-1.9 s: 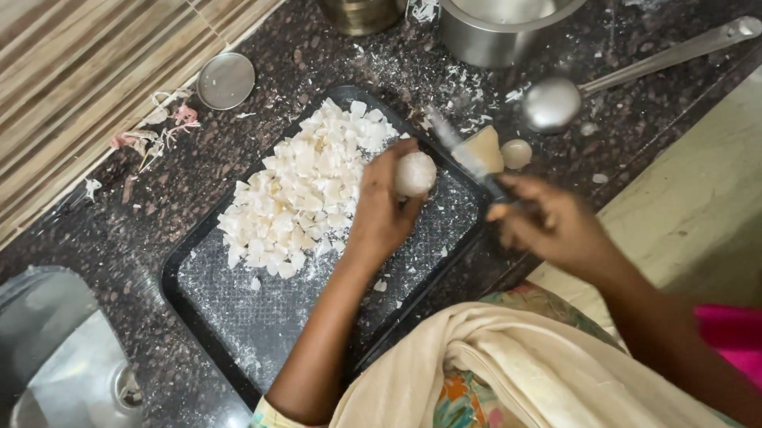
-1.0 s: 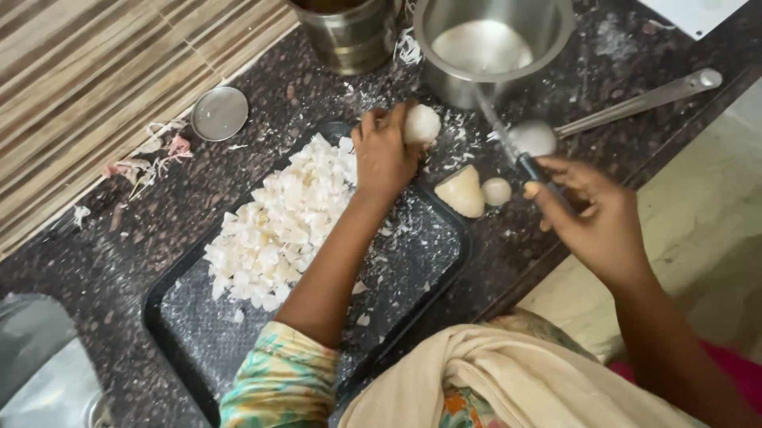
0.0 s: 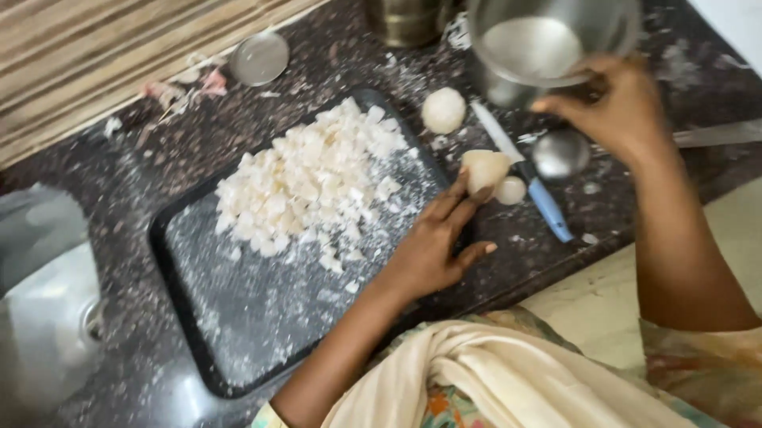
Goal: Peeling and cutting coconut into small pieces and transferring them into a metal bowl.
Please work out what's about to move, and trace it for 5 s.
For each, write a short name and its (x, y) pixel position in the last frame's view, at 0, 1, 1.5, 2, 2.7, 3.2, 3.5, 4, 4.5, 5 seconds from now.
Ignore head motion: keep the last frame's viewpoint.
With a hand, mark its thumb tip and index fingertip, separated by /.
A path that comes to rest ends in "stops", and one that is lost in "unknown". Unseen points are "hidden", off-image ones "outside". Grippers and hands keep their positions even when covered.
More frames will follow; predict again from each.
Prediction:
wide-rimmed metal bowl: (551, 38) (412, 238) (415, 261) stops
bunch of chopped coconut pieces: (310, 178) (310, 178) (310, 178) (311, 198) (320, 199) (321, 187) (331, 179) (427, 276) (420, 277) (420, 277)
bunch of chopped coconut pieces: hidden hidden hidden hidden hidden hidden hidden (312, 207) (312, 207) (310, 189)
left hand: (488, 248)/(481, 185) (311, 230)/(292, 185) (314, 249)/(236, 196) (325, 246)/(265, 178) (327, 226)/(303, 188) (317, 206)/(295, 173) (310, 212)/(271, 161) (394, 290)/(383, 212) (299, 274)/(252, 226) (334, 230)/(262, 166)
right hand: (538, 120)/(562, 80) (483, 295)/(467, 270) (360, 169)/(334, 111) (367, 216)/(300, 153) (363, 208)/(304, 178) (332, 199)/(289, 166) (349, 199)/(284, 137) (425, 280)/(418, 244) (373, 174)/(342, 158) (343, 221)/(297, 163)

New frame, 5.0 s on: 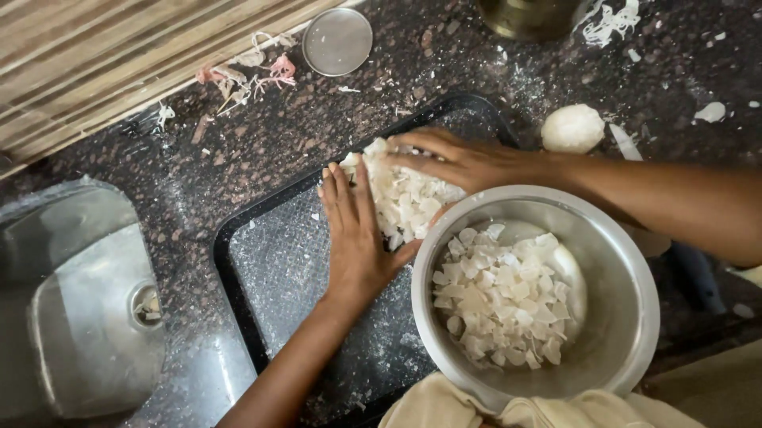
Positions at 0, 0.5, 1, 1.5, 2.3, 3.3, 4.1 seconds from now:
wide-rimmed metal bowl: (535, 297) (535, 297) (535, 297) (535, 297) (535, 297) (577, 255) (745, 218)
black rectangular tray: (379, 264) (379, 264) (379, 264) (379, 264) (379, 264) (379, 264) (310, 213)
bunch of chopped coconut pieces: (502, 295) (502, 295) (502, 295) (502, 295) (502, 295) (545, 250) (685, 217)
bunch of chopped coconut pieces: (402, 193) (414, 190) (416, 177) (427, 170) (567, 323) hidden hidden
left hand: (426, 243)/(347, 162) (415, 272)/(360, 156) (435, 208)/(391, 126) (458, 193)/(411, 116) (511, 367)/(573, 289) (313, 421)/(310, 391) (153, 331)/(128, 336)
right hand: (440, 234)/(387, 159) (490, 164)/(423, 137) (443, 199)/(400, 136) (431, 207)/(409, 145) (609, 305)/(588, 267) (644, 365)/(676, 343) (750, 351)/outside

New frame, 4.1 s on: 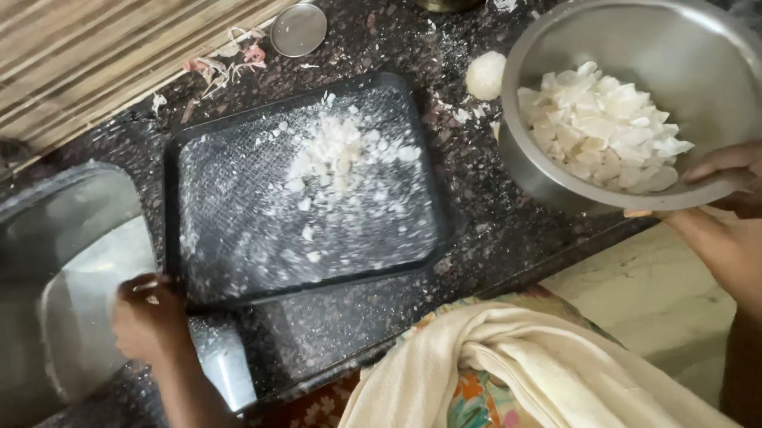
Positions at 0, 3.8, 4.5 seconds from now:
wide-rimmed metal bowl: (631, 107) (400, 129) (430, 121)
black rectangular tray: (304, 190) (258, 76) hidden
bunch of chopped coconut pieces: (601, 128) (434, 128) (434, 128)
left hand: (168, 279)/(146, 286) (17, 300)/outside unknown
right hand: (648, 202)/(683, 188) (461, 173)/(452, 133) (479, 176)/(488, 149)

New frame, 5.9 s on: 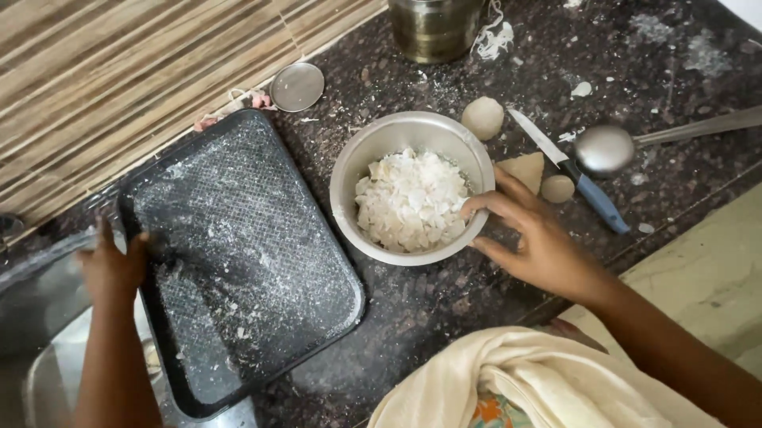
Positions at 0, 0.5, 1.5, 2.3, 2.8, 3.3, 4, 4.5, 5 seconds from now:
wide-rimmed metal bowl: (412, 188) (426, 207) stops
flat white coconut flake: (581, 89) (581, 89) (581, 89) (581, 89) (581, 89) (594, 102) (598, 82) hidden hidden
left hand: (148, 237)/(107, 218) (476, 224)/(498, 181) (547, 266)/(560, 250) (593, 208)/(599, 186) (584, 214)/(584, 182) (561, 229)/(566, 195) (579, 257)/(591, 229) (559, 273)/(570, 242) (556, 255)/(556, 215)
right hand: (474, 242)/(470, 209) (567, 169)/(506, 190) (719, 205)/(715, 164) (659, 119)/(637, 113) (493, 70)/(492, 58) (582, 122)/(564, 111) (590, 88)/(578, 74) (548, 133)/(534, 115) (660, 192)/(650, 157)

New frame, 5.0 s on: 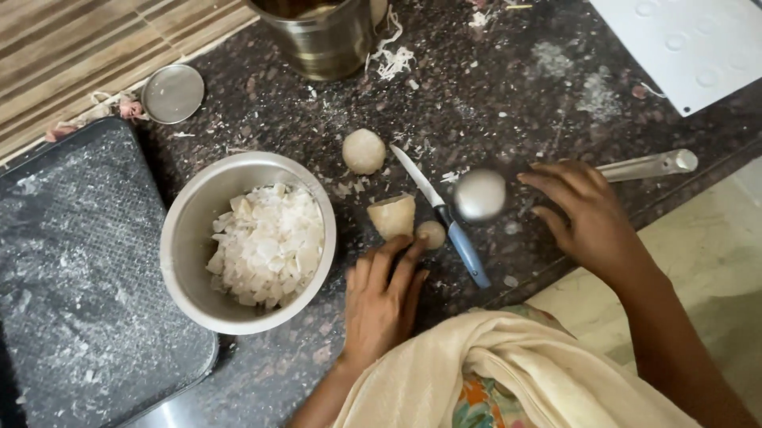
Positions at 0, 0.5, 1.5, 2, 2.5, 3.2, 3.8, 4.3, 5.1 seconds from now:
blue-handled knife: (442, 214) (442, 214) (484, 189) (479, 195) (479, 195) (479, 195) (479, 195) (503, 180) (498, 193)
small cone-shaped coconut piece: (430, 234) (430, 234) (430, 234) (430, 234) (430, 234) (430, 234) (430, 234) (445, 195) (429, 224)
large cone-shaped coconut piece: (393, 218) (399, 208) (401, 202) hidden hidden (383, 194) stops
long steel ladle: (480, 194) (498, 176) (508, 137) stops
left hand: (423, 276)/(419, 236) (432, 241)/(422, 208) (429, 250)/(427, 206) (432, 231)/(432, 189) (441, 226)/(440, 176) (439, 230)/(434, 181) (442, 217)/(429, 174) (446, 193)/(428, 168) (439, 216)/(423, 180)
right hand: (534, 212)/(524, 176) (567, 174)/(568, 158) (476, 209)/(481, 162) (506, 242)/(504, 228) (507, 269)/(517, 253) (456, 239)/(454, 222) (490, 162)/(490, 140) (507, 198)/(510, 145) (502, 212)/(488, 184)

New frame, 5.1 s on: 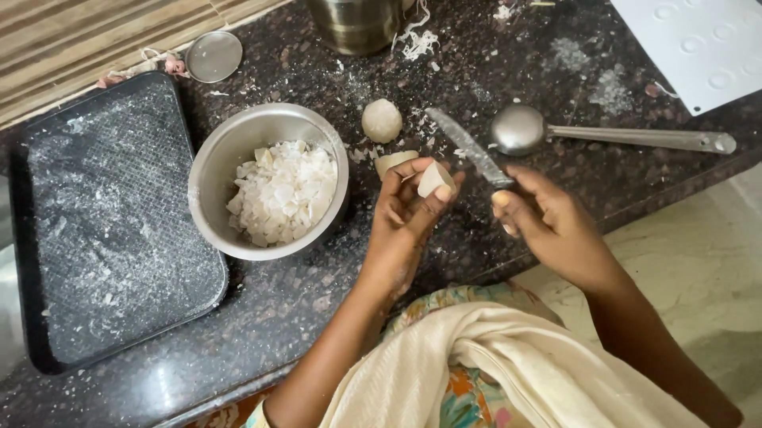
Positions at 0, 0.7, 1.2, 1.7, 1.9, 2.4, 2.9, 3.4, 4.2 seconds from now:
blue-handled knife: (500, 181) (535, 189) (496, 179) (488, 184) (491, 188) (494, 192) (489, 187) stops
small cone-shaped coconut piece: (436, 181) (467, 165) (469, 164) (468, 159) (466, 159) (466, 155) (464, 157) (462, 163) (455, 158)
left hand: (444, 194)/(432, 163) (461, 181)/(461, 152) (464, 167)/(455, 162) (466, 164)/(454, 160) (469, 165)/(459, 161) (466, 162)/(458, 161) (462, 167)/(462, 162) (465, 167)/(454, 165) (455, 168)/(455, 164)
right hand: (502, 200)/(492, 175) (525, 204)/(540, 180) (492, 198)/(506, 180) (484, 198)/(504, 185) (487, 202)/(508, 183) (493, 209)/(514, 187) (487, 201)/(508, 183) (486, 199)/(506, 198) (480, 207)/(502, 211)

